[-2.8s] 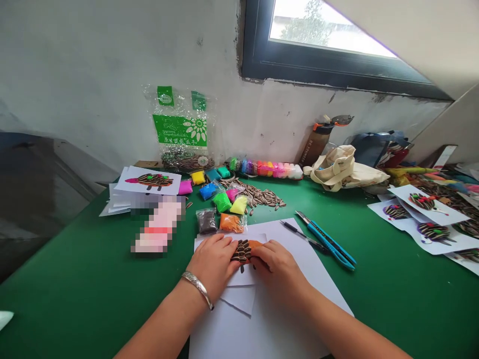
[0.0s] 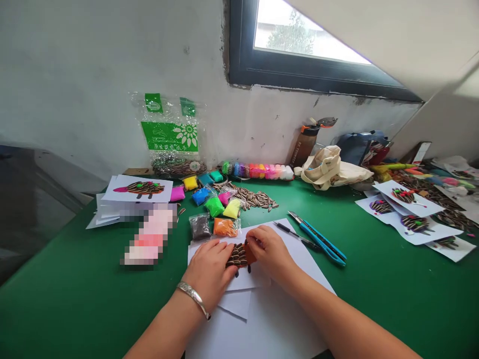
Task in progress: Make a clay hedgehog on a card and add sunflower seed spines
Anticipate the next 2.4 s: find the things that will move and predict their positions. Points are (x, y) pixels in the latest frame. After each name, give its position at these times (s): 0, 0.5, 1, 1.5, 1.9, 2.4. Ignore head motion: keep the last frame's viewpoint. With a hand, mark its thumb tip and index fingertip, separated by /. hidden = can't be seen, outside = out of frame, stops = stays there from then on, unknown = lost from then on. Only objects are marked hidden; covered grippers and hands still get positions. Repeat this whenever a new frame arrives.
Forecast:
left hand: (234, 266)/(236, 250) (239, 266)/(240, 246) (240, 265)/(241, 247) (239, 266)/(242, 246) (240, 264)/(242, 247) (240, 264)/(240, 241)
right hand: (251, 238)/(247, 244) (252, 238)/(251, 246) (248, 240)/(248, 246) (253, 243)/(252, 252) (250, 244)/(251, 254) (255, 221)/(250, 226)

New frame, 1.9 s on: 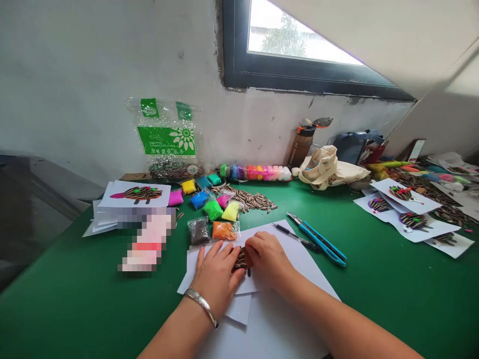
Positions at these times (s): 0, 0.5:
right hand: (249, 247)/(251, 258) (254, 224)/(249, 229)

